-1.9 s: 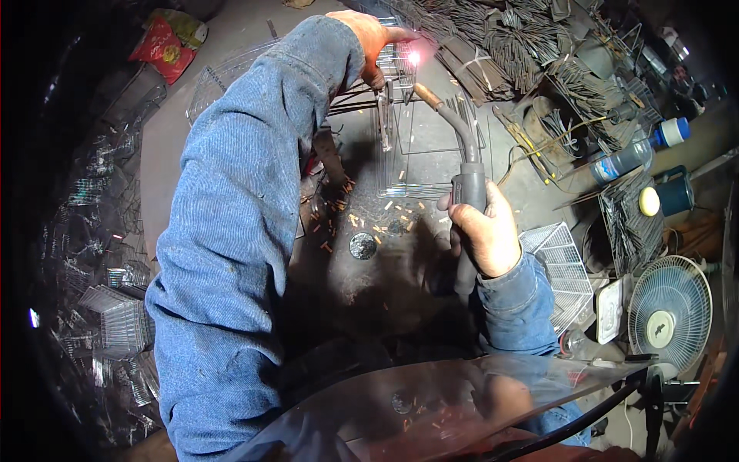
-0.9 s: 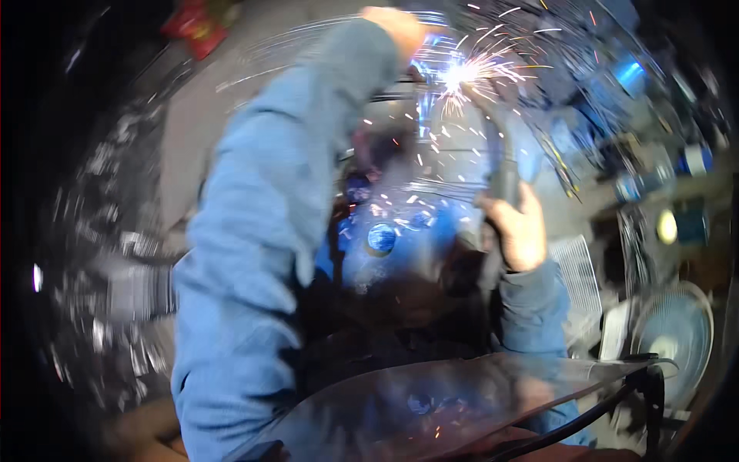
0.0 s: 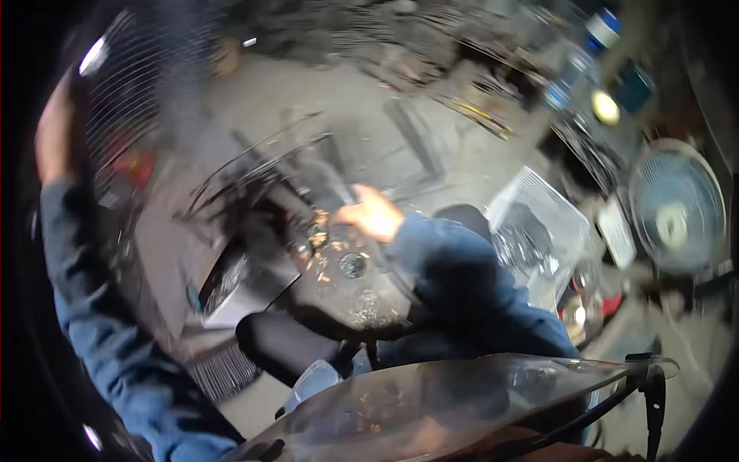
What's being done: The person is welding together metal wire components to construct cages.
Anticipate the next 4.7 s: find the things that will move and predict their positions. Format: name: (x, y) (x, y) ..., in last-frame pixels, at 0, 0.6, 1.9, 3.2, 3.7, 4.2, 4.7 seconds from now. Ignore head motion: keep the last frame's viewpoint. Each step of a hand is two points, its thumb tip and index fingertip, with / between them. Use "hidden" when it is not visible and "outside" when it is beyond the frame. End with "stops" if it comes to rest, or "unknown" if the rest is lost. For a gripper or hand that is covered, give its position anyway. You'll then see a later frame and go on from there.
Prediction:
welding torch: (342, 196) hidden (351, 332) (351, 332) hidden hidden hidden
long wire cage: hidden hidden (122, 250) (214, 182) stops
right hand: (336, 215)/(340, 203) (372, 186)/(365, 179) (318, 182)/(307, 172) (284, 175)/(290, 156) (314, 126)/(325, 102) (334, 102)/(349, 78) (330, 104)/(337, 86)

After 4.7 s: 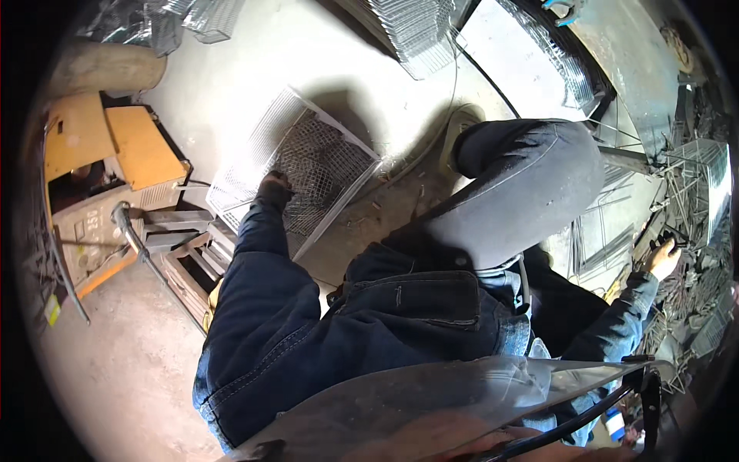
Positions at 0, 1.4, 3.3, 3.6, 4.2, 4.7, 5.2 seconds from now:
welding torch: hidden hidden hidden (558, 251) (675, 376) (678, 369) (679, 368)
left hand: (286, 174)/(284, 178) (677, 229)/(707, 214) (669, 215)/(700, 204) (671, 214)/(701, 203) (672, 211)/(701, 201) (672, 210)/(701, 200) (673, 213)/(701, 194)
right hand: (672, 237)/(678, 242) (662, 231)/(662, 225) (653, 219)/(652, 215) (512, 223)/(512, 218) (640, 348)/(641, 326) (632, 327)/(630, 313) (629, 323)/(631, 305)

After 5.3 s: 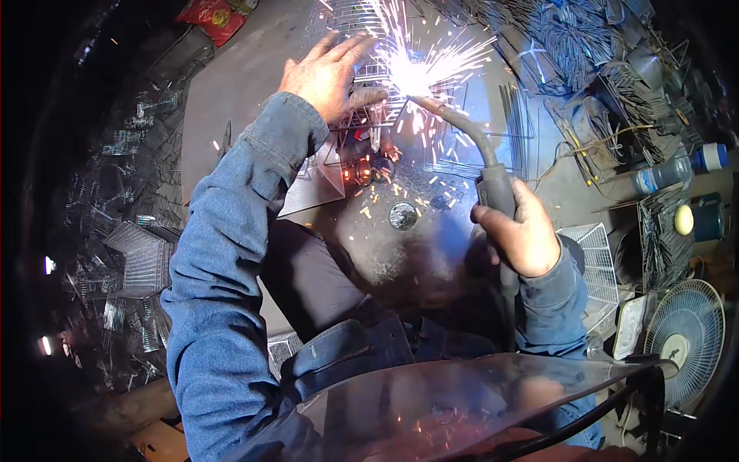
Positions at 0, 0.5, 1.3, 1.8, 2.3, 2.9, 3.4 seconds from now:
welding torch: (495, 187) (498, 183) (491, 180) (538, 143) (493, 126) (496, 137) (494, 137)
long wire cage: (358, 52) (356, 50) (354, 47) (350, 25) (349, 28) stops
wire mesh end panel: (369, 115) (369, 114) (369, 112) (420, 72) (445, 39) (444, 38) hidden
right hand: (481, 211)/(481, 192) (484, 215)/(484, 187) (472, 211)/(472, 190) (537, 146)/(516, 140) (494, 124)/(487, 119) (486, 131)/(487, 122) (486, 130)/(483, 122)

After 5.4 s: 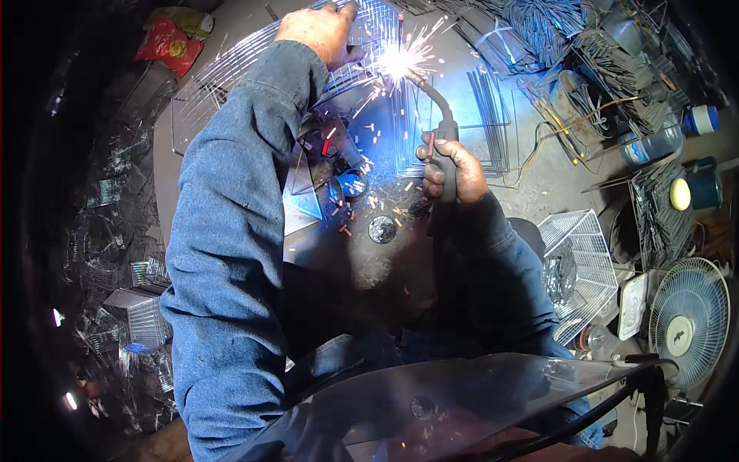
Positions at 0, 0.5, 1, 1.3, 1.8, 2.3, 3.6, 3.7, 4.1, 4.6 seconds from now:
welding torch: (446, 141) (451, 159) (389, 289) stops
long wire cage: (277, 72) (276, 68) (266, 74) (258, 75) (263, 78) (271, 87) (282, 123) (280, 117) (290, 100) (284, 95)
wire mesh end panel: (390, 40) (389, 37) (322, 21) (311, 18) (316, 19) hidden hidden hidden hidden hidden
wire mesh end panel: hidden hidden hidden hidden (554, 251) (584, 192) (339, 138) (330, 138) (340, 139) (326, 150)
left hand: (347, 52)/(346, 8) (356, 50)/(346, 0) (206, 84)/(209, 72) (205, 78)/(205, 70) (220, 79)/(218, 66) (289, 96)/(283, 75) (271, 171)/(264, 139) (268, 165)/(255, 130) (289, 168)/(284, 121) (331, 140)/(309, 79)
right hand: (439, 141)/(428, 139) (430, 173)/(437, 167) (546, 270)/(557, 276) (528, 275)/(542, 285) (554, 260)/(553, 252) (594, 235)/(584, 228) (381, 129)/(385, 121) (376, 127)/(380, 120) (383, 133)/(387, 126) (361, 148)/(362, 142)

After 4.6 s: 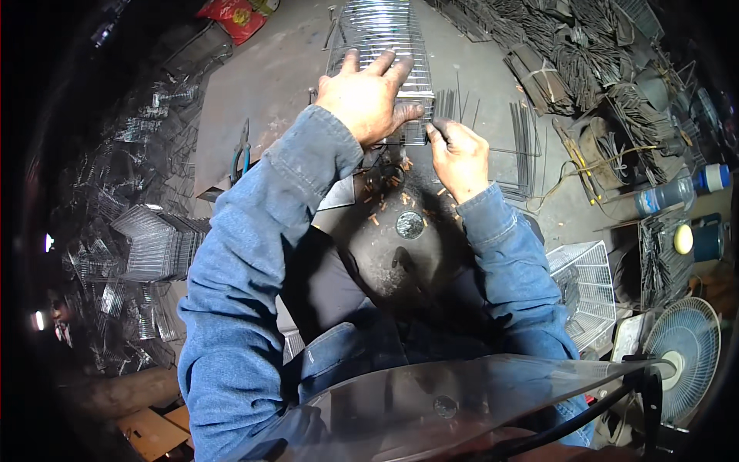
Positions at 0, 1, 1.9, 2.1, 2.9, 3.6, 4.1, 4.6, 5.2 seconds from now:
welding torch: (406, 268) (400, 257) (497, 210) (494, 208) (495, 213) (462, 223) (468, 222) (464, 226) (551, 163)
long wire cage: (381, 67) (374, 67) (373, 69) (373, 69) (370, 83) (367, 87) (372, 83) (372, 85) (399, 51)
wire mesh end panel: (402, 122) (364, 130) (359, 131) (357, 131) (361, 130) (354, 129) (357, 127) (357, 129) (480, 73)
left hand: (412, 113)/(404, 61) (370, 120)/(378, 63) unknown
right hand: (432, 129)/(433, 124) (402, 269)/(408, 259) (496, 244)/(484, 208) (492, 244)/(478, 207) (492, 236)/(479, 224) (456, 254)/(441, 235) (459, 251)/(446, 234) (448, 258)/(445, 239) (533, 183)/(528, 168)

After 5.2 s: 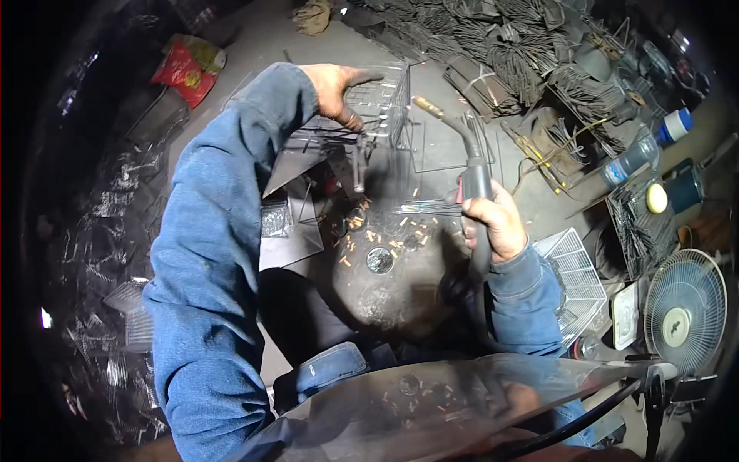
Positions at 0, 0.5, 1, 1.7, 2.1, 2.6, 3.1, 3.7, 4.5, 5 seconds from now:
welding torch: (476, 179) (467, 171) (462, 169) (468, 166) (430, 113) (458, 126) (465, 177) (463, 176) (456, 185) (429, 179)
long wire cage: (321, 106) (317, 91) (316, 93) (315, 96) (317, 95) (315, 94) (315, 90) (317, 91) (314, 98) hidden
wire mesh end panel: (400, 106) (403, 85) (403, 91) (404, 93) (402, 89) (402, 79) (401, 79) (402, 78) (403, 77) hidden
left hand: (353, 131)/(380, 73) (368, 108)/(404, 62) (368, 110)/(389, 80) (367, 115)/(386, 64) (368, 122)/(383, 61) (374, 111)/(374, 64) (371, 108)/(371, 59) (370, 102)/(364, 57) (378, 111)/(365, 61) outside
right hand: (467, 201)/(462, 187) (451, 194)/(455, 177) (447, 193)/(448, 179) (452, 188)/(458, 175) (404, 125)/(439, 100) (438, 123)/(440, 127) (455, 190)/(450, 185) (450, 191)/(445, 181) (449, 193)/(445, 191) (420, 196)/(417, 192)

